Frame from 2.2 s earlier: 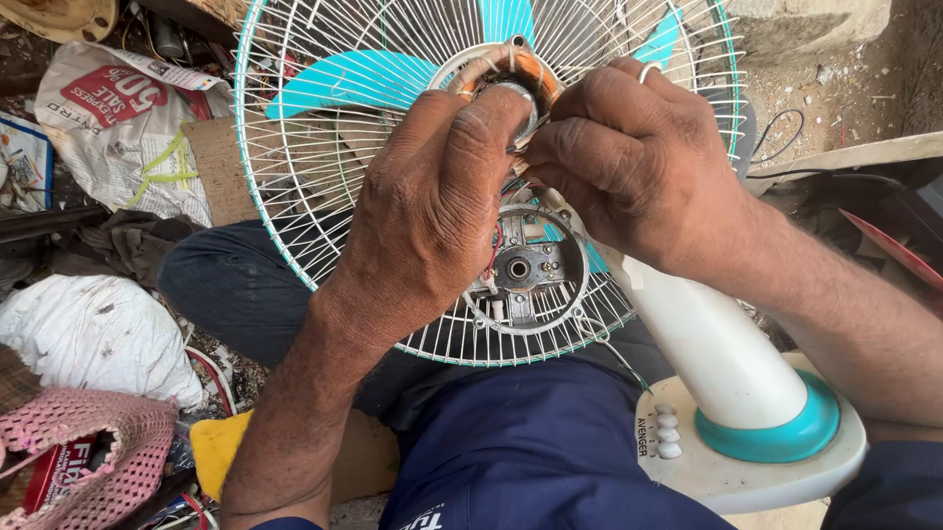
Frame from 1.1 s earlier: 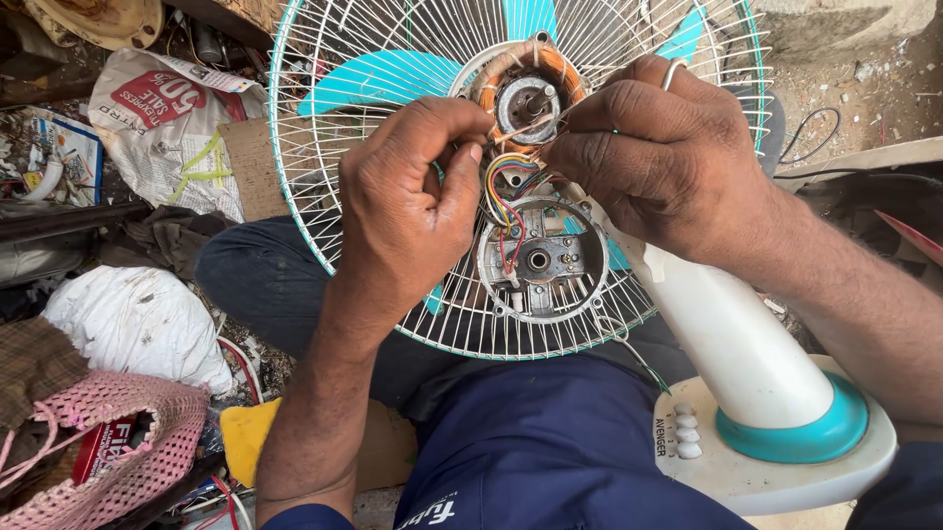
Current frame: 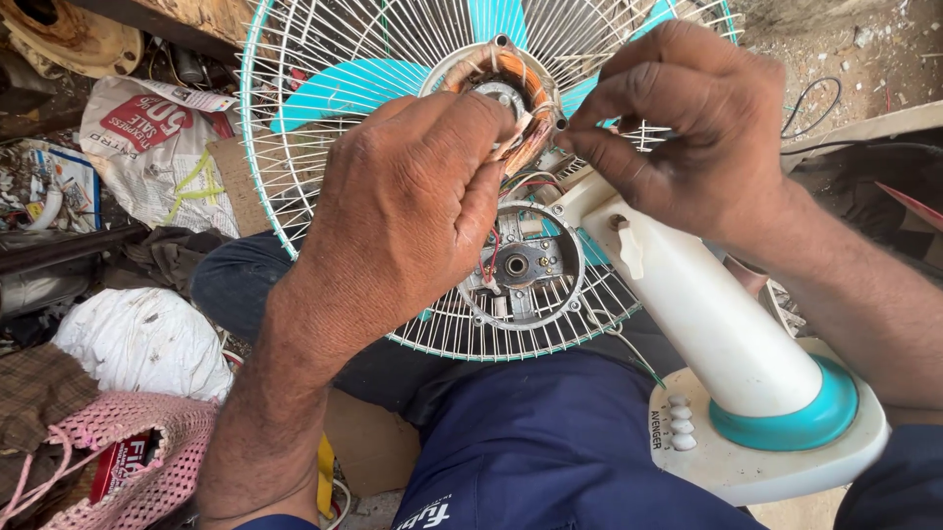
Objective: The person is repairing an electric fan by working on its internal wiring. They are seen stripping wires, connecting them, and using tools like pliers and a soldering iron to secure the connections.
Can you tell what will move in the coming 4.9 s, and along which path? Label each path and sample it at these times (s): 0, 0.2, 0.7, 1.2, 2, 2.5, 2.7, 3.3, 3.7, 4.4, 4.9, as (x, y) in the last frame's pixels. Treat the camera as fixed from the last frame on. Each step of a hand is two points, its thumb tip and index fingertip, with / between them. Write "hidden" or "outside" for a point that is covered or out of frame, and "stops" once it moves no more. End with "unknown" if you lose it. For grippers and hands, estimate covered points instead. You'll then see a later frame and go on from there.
bundle of sleeved motor wires: (511, 155) (507, 158) (487, 171) (477, 180) (484, 174) (500, 180) (501, 176) (485, 182) (492, 179) (510, 172) (510, 170)
left hand: (497, 165)/(494, 132) (495, 162)/(488, 129) (477, 157)/(468, 116) (467, 157)/(448, 95) (468, 157)/(444, 101) (491, 181)/(499, 151) (490, 174)/(499, 151) (474, 174)/(483, 148) (474, 152)/(486, 135) (492, 141)/(484, 130) (506, 158)/(501, 127)
right hand: (565, 142)/(586, 127) (560, 165)/(573, 135) (522, 195)/(511, 168) (502, 208)/(495, 171) (514, 213)/(513, 194) (510, 214)/(509, 188) (527, 205)/(536, 157) (495, 214)/(495, 170) (505, 201)/(511, 179) (530, 177)/(528, 181) (526, 188)/(533, 188)

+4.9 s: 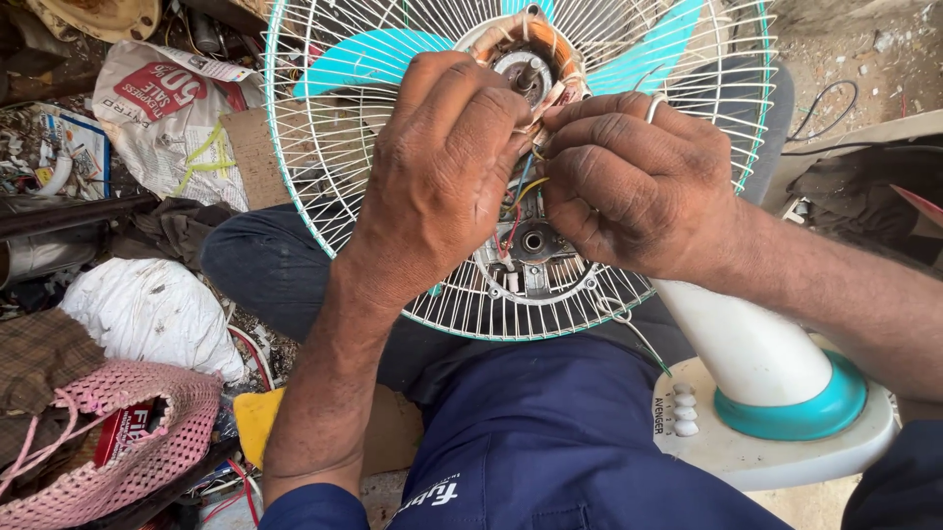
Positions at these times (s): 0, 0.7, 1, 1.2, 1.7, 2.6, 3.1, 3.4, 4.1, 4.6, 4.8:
bundle of sleeved motor wires: (533, 147) (544, 145) (550, 141) (550, 140) (548, 137) (553, 128) (552, 129) (549, 130) (542, 141) (542, 132) (540, 121)
left hand: (529, 136)/(526, 103) (531, 117)/(525, 102) (544, 112)/(532, 97) (531, 101)/(528, 91) (548, 114)/(546, 86) (527, 124)/(535, 98) (531, 133)/(532, 105) (530, 117)/(529, 96) (541, 103)/(525, 95) (533, 115)/(527, 93) (524, 111)/(517, 92)
right hand: (549, 166)/(557, 165) (554, 161)/(565, 163) (558, 155)/(570, 161) (562, 155)/(574, 161) (561, 155)/(574, 161) (555, 150)/(586, 81) (550, 144)/(583, 82) (553, 152)/(572, 93) (562, 143)/(552, 130) (551, 151)/(560, 122) (550, 144)/(566, 117)

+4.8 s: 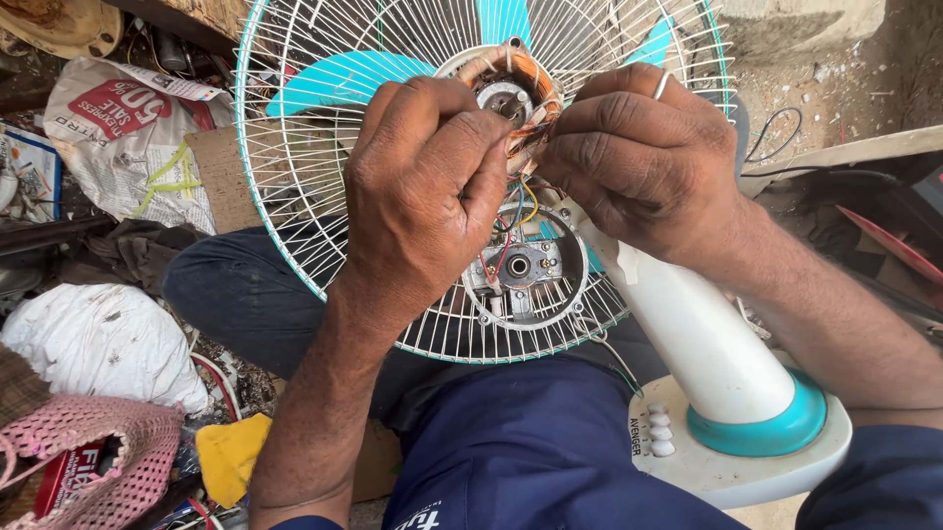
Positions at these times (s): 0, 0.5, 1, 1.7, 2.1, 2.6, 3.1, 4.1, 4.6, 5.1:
bundle of sleeved motor wires: (520, 149) (525, 148) (522, 152) (518, 156) (516, 163) (504, 158) (504, 158) (509, 162) (505, 158) (505, 152)
left hand: (504, 138)/(498, 121) (498, 145)/(491, 131) (497, 155)/(490, 138) (503, 232)/(481, 215) (519, 241)/(491, 179) (506, 190)/(493, 180) (486, 165)/(476, 157) (492, 160)/(485, 153) (479, 143)/(482, 133) (489, 126)/(486, 121)
right hand: (530, 171)/(546, 146) (556, 156)/(573, 125) (549, 155)/(563, 122) (549, 183)/(561, 145) (525, 198)/(526, 145) (521, 185)/(521, 154) (526, 194)/(509, 163) (523, 188)/(505, 159) (531, 186)/(510, 158) (528, 177)/(513, 155)

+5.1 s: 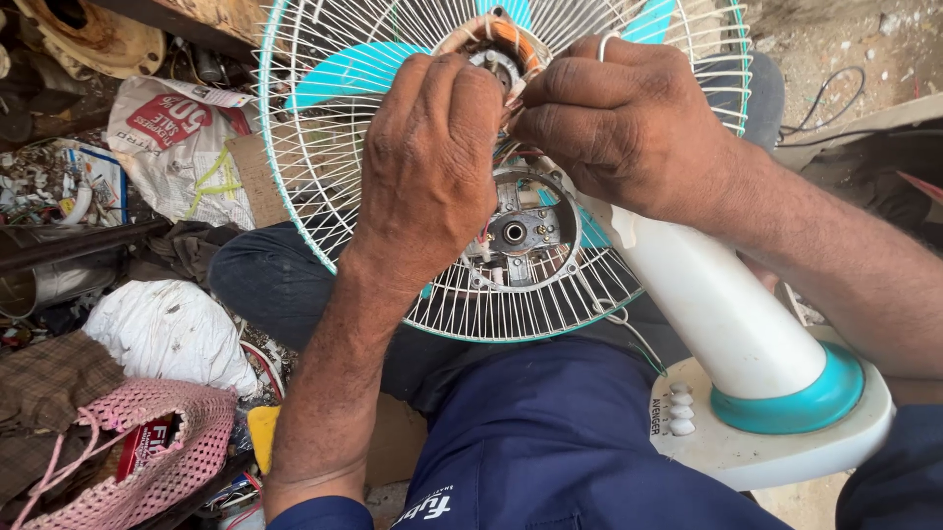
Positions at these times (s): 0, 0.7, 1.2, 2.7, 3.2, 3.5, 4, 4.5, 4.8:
bundle of sleeved motor wires: (505, 132) (502, 139) (499, 143) (501, 136) (505, 139) (524, 124) (519, 132) (515, 138) (509, 141)
left hand: (489, 108)/(485, 103) (496, 112)/(492, 102) (493, 126)/(484, 113) (494, 126)/(496, 114) (488, 124)/(496, 115) (499, 142)/(507, 123) (496, 143)/(503, 116) (490, 156)/(500, 131) (472, 163)/(482, 142)
right hand: (530, 156)/(510, 135) (515, 140)/(520, 115) (511, 147)/(522, 123) (515, 147)/(517, 124) (515, 147)/(521, 127) (540, 138)/(553, 76) (550, 120)/(566, 106) (541, 159)/(558, 117) (549, 135)/(552, 115)

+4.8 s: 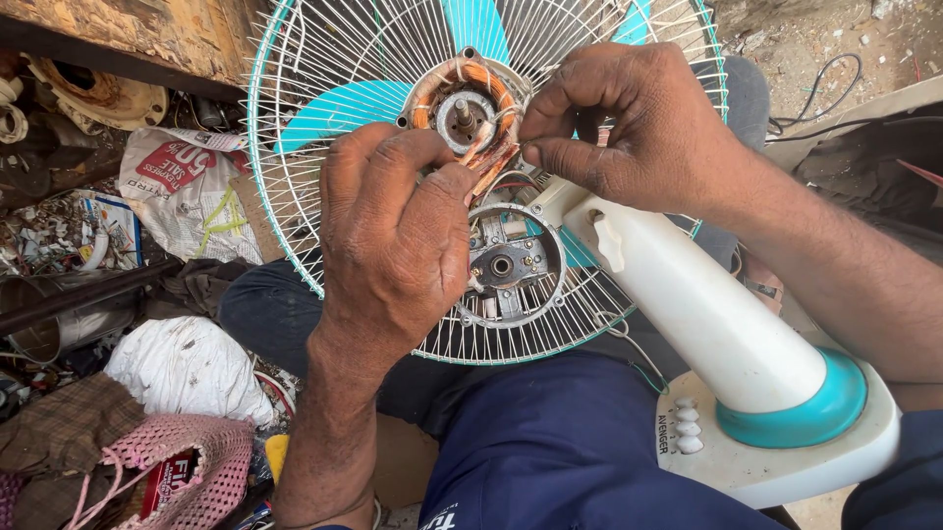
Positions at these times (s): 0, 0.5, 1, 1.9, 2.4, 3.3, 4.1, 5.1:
bundle of sleeved motor wires: (492, 166) (478, 175) (479, 170) (477, 178) (472, 183) (472, 181) (477, 172) (492, 202)
left hand: (458, 190)/(464, 171) (459, 193)/(455, 176) (454, 179)/(453, 168) (450, 197)/(451, 186) (439, 204)/(446, 192) (440, 198)/(440, 188) (450, 190)/(447, 180) (469, 244)/(464, 206)
right hand: (533, 156)/(533, 137) (522, 174)/(521, 148) (515, 182)/(510, 148) (518, 187)/(520, 161) (512, 178)/(504, 155) (511, 175)/(511, 155) (509, 186)/(507, 138) (549, 204)/(496, 59)

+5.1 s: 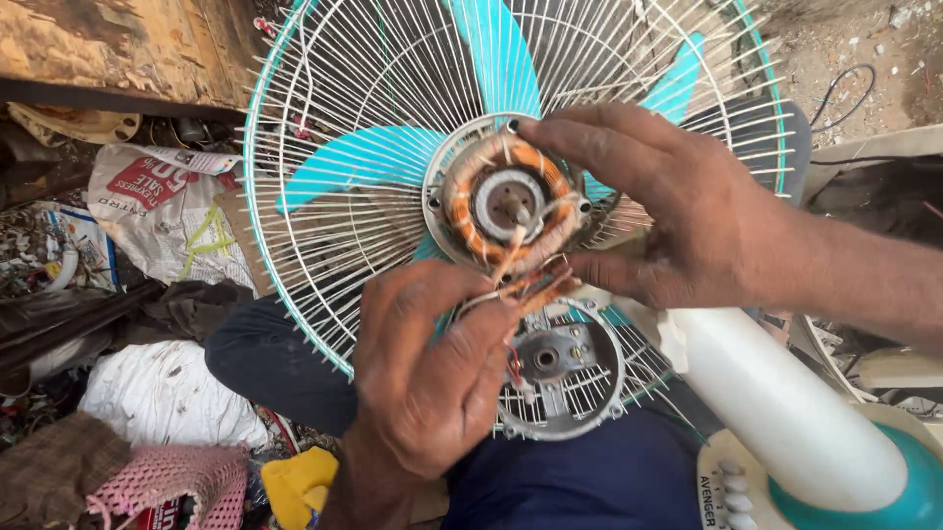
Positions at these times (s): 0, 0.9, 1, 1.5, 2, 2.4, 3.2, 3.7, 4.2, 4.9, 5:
white and turquoise table fan: (530, 265) (543, 286) (540, 286) (526, 284) (528, 286) (532, 281) (528, 276) (524, 284) stops
bundle of sleeved motor wires: (532, 290) (546, 356) (545, 361) (524, 357) (524, 350) (535, 341) (526, 319) (512, 318) (508, 315) (516, 321) (515, 321)
left hand: (503, 330)/(504, 301) (543, 404)/(540, 382) (537, 403)/(538, 382) (527, 383)/(518, 373) (523, 380)/(517, 367) (531, 375)/(529, 359) (562, 364)/(516, 324) (512, 344)/(465, 311) (519, 346)/(519, 324) (531, 337)/(509, 314) (533, 339)/(511, 315)
right hand: (586, 277)/(544, 131) (590, 319)/(599, 207) (589, 317)/(603, 224) (593, 331)/(583, 293) (586, 329)/(566, 298) (590, 361)/(590, 307) (586, 373)/(572, 326) (579, 358)/(570, 302) (580, 351)/(571, 295) (579, 353)/(569, 304) (581, 353)/(566, 309)

